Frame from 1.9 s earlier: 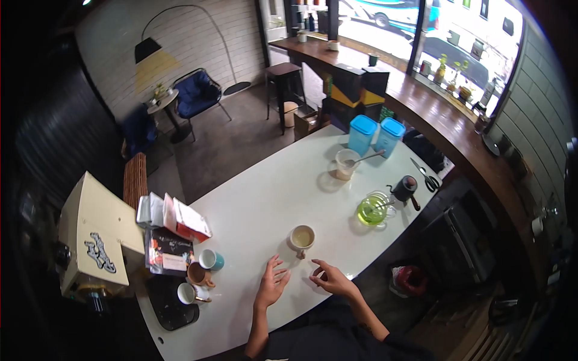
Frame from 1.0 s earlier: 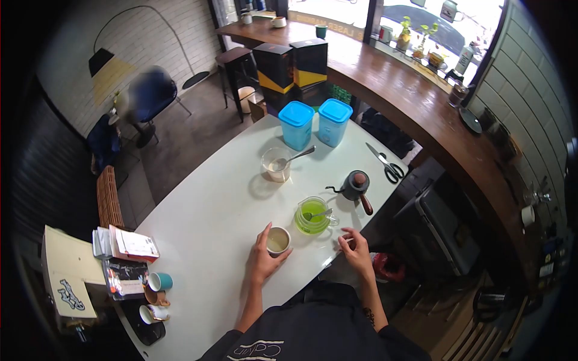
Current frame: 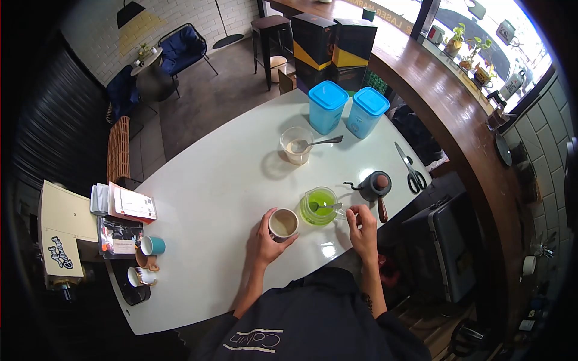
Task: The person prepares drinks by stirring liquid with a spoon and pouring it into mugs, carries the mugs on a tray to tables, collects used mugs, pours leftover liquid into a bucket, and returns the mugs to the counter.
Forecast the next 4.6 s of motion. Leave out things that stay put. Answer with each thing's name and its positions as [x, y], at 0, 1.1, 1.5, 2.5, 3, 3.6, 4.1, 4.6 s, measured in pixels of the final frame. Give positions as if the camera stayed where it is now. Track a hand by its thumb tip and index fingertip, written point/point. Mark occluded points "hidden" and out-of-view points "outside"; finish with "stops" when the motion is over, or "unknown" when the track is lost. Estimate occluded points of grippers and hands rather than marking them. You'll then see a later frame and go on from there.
right hand: [347, 212]/[350, 211] [333, 200]/[332, 197] [332, 208]/[331, 205] [332, 202]/[332, 199] [337, 203]/[337, 202] [331, 205]/[329, 202] [336, 204]/[333, 199] [340, 202]/[336, 198]

